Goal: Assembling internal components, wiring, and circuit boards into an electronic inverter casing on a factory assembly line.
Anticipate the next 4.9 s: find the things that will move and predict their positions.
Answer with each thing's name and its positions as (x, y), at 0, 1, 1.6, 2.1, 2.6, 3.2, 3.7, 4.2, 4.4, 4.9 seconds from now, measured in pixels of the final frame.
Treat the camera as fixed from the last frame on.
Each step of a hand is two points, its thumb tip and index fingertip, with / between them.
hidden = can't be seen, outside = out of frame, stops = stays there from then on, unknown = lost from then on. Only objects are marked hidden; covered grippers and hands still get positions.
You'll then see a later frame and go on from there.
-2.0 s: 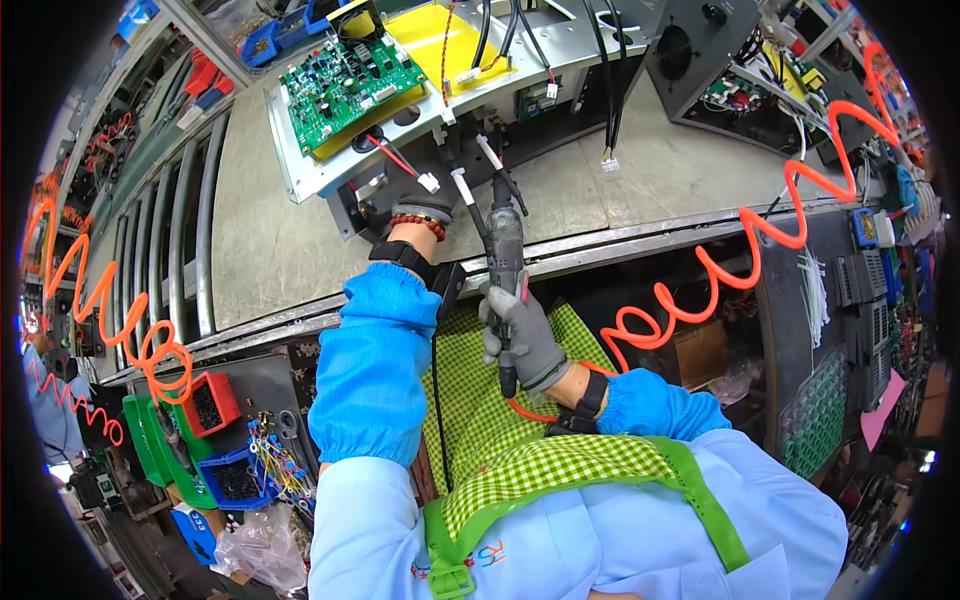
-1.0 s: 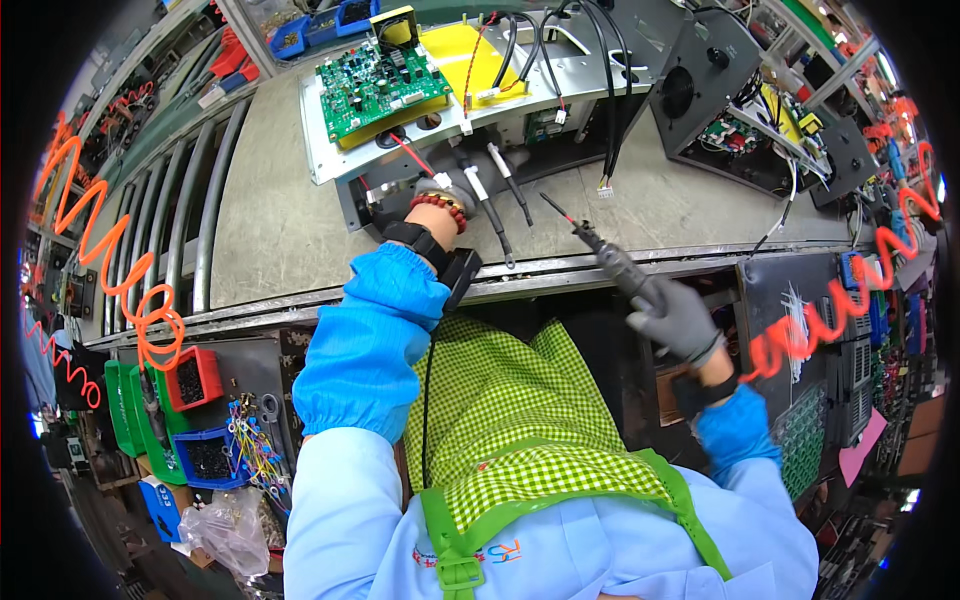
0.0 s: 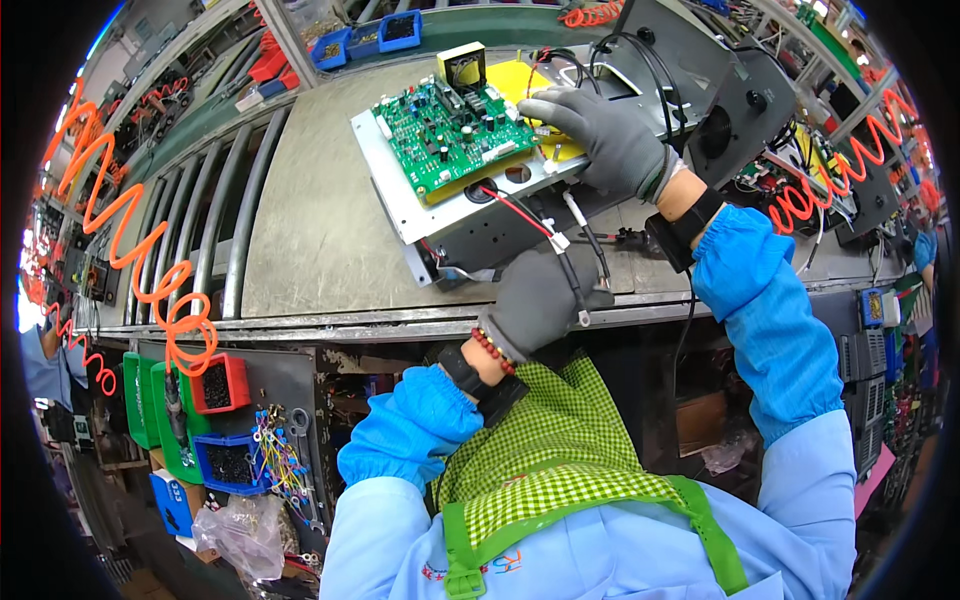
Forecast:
gray pneumatic screwdriver with red-banded bit: (642, 242) (642, 242) (642, 242) (642, 242) (671, 248) (623, 316) (601, 305) stops
left hand: (595, 296)/(579, 282) (566, 270)/(565, 260) (480, 239)/(473, 227) (505, 230)/(494, 223) (490, 232)/(478, 228) (475, 226)/(461, 220) (489, 231)/(477, 227) (477, 262)/(467, 259) (478, 262)/(467, 260) (489, 232)/(477, 231)
right hand: (578, 161)/(521, 104) (556, 163)/(524, 116) (548, 157)/(522, 117) (581, 193)/(572, 131) (687, 269)/(698, 227) (623, 371)/(620, 347) (595, 352)/(599, 336) stops

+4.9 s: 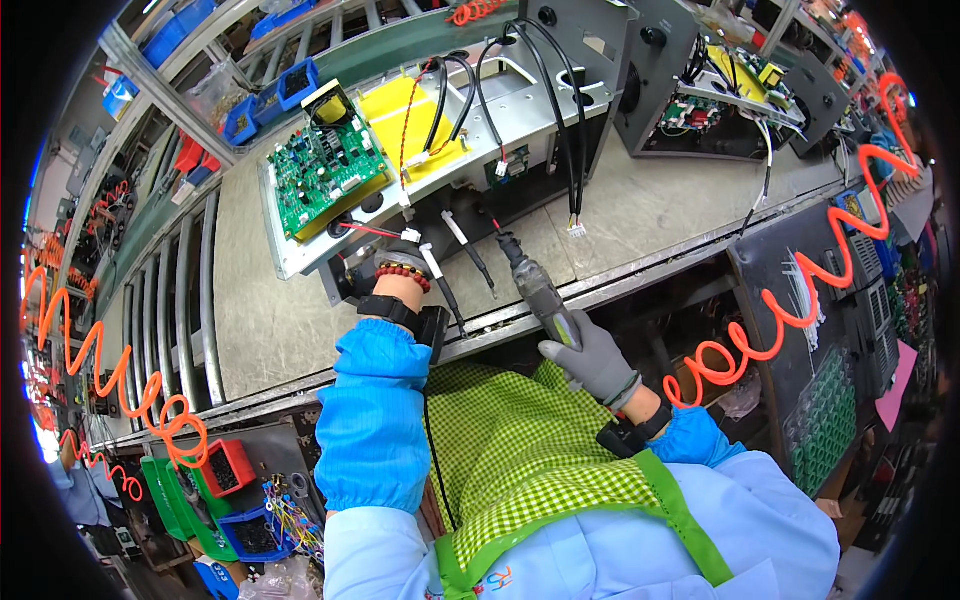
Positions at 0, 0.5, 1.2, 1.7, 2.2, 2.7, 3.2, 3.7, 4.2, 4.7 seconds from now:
gray pneumatic screwdriver with red-banded bit: (546, 303) (544, 303) (534, 311) (531, 305) (533, 306) (553, 314) (635, 220) (644, 207) stops
black pneumatic driver with green end: (194, 496) (194, 496) (194, 496) (194, 496) (194, 496) (194, 496) (194, 496) (194, 496) (197, 487) (259, 531)
left hand: (425, 258)/(415, 259) (423, 255)/(413, 258) (426, 252)/(415, 255) (428, 252)/(417, 255) (481, 291)/(466, 250) (330, 252)/(327, 253) (359, 292)/(348, 296) (183, 532)/(179, 530) (207, 505)/(200, 499) (227, 548)/(222, 528)
right hand: (545, 349)/(560, 331) (546, 346)/(550, 337) (565, 312)/(530, 351) (561, 303)/(525, 342) (564, 299)/(527, 336) (562, 350)/(556, 352) (675, 240)/(669, 208) (610, 258)/(598, 214) (495, 428)/(476, 397) (420, 423)/(403, 402)

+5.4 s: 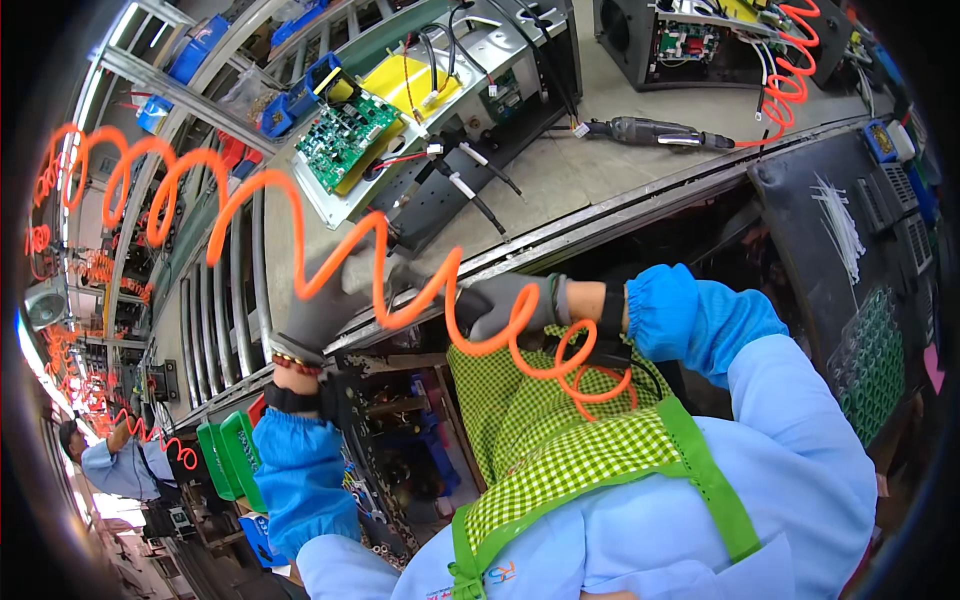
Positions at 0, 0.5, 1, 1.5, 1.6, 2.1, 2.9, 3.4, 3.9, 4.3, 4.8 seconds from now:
black pneumatic driver with green end: (468, 307) (487, 269) (477, 269) (474, 272) (474, 271) (477, 270) (477, 269) (478, 266) (477, 258) (515, 266) (345, 368)
left hand: (377, 286)/(363, 248) (372, 205)/(378, 205) (364, 221)/(364, 216) (358, 223)/(361, 216) (362, 219)/(363, 214) (369, 218)/(366, 213) (366, 211)/(368, 205) (363, 210)/(364, 208) (369, 214)/(369, 212) (437, 323)/(402, 281) (329, 402)/(314, 377)
right hand: (478, 337)/(476, 325) (466, 269)/(466, 280) (456, 268)/(462, 273) (454, 268)/(463, 279) (454, 268)/(463, 276) (452, 268)/(466, 278) (452, 269)/(471, 279) (453, 266)/(466, 278) (456, 258)/(466, 267) (502, 261)/(498, 283) (580, 186)/(554, 197)

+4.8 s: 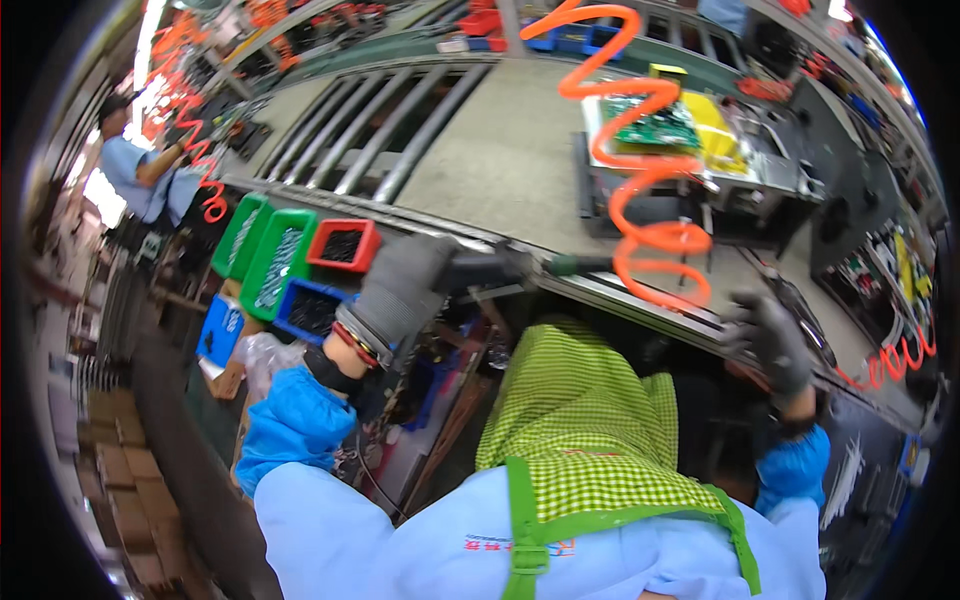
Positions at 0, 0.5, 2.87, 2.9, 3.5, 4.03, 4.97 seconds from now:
black pneumatic driver with green end: (487, 268) (272, 251) (275, 265) stops
left hand: (441, 280)/(452, 250) (259, 285)/(251, 269) (578, 268)/(574, 247) stops
right hand: (769, 309)/(739, 298) (775, 306)/(766, 299) (628, 320)/(636, 292) stops

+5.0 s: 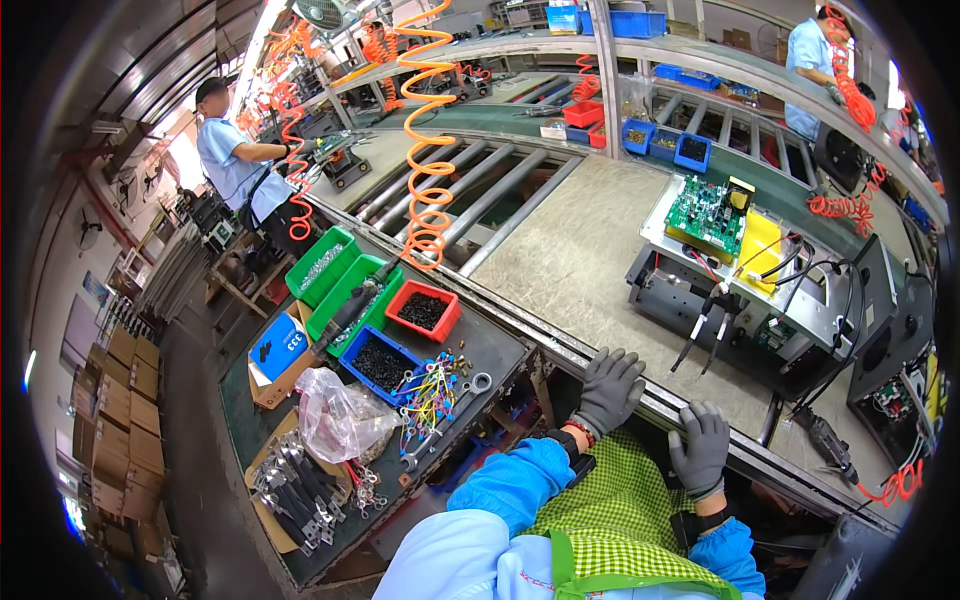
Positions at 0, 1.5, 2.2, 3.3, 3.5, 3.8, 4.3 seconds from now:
long black cable with white sleeve: (698, 327) (698, 327) (698, 327) (729, 345) (745, 337) hidden hidden
left hand: (640, 383)/(642, 363) (693, 350)/(697, 331) (713, 357)/(709, 350) (716, 363)/(707, 350) (718, 364)/(715, 347) (724, 365)/(717, 349) (543, 367)/(545, 348)
right hand: (678, 436)/(689, 413) (731, 364)/(714, 376) (742, 343)/(740, 347) (740, 390)/(740, 388) (785, 365)/(788, 365) (791, 364)/(790, 366) (791, 410)/(795, 398)

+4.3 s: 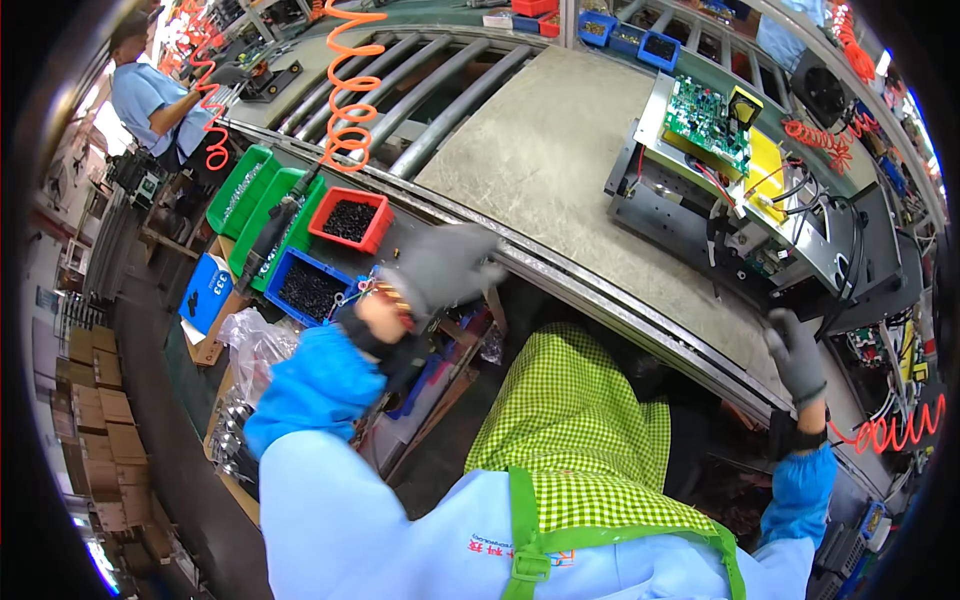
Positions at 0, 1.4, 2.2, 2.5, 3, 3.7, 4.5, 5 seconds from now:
gray pneumatic screwdriver with red-banded bit: hidden (730, 454) (701, 434) (697, 439) (731, 406) (735, 393) (748, 382) (733, 376)
small screw with washer: hidden hidden (709, 320) (704, 322) (749, 278) (757, 274) (770, 265) (768, 263)
left hand: (495, 276)/(496, 252) (672, 303)/(676, 299) (714, 305)/(711, 320) (713, 308)/(709, 320) (704, 252)/(685, 259) (693, 261)/(702, 254) (704, 249)/(716, 240) (711, 246)/(711, 237)
right hand: (772, 336)/(776, 323) (720, 505)/(729, 463) (682, 481)/(694, 458) (687, 484)/(682, 461) (722, 444)/(704, 434) (727, 425)/(712, 418) (750, 410)/(721, 410) (733, 400)/(702, 396)

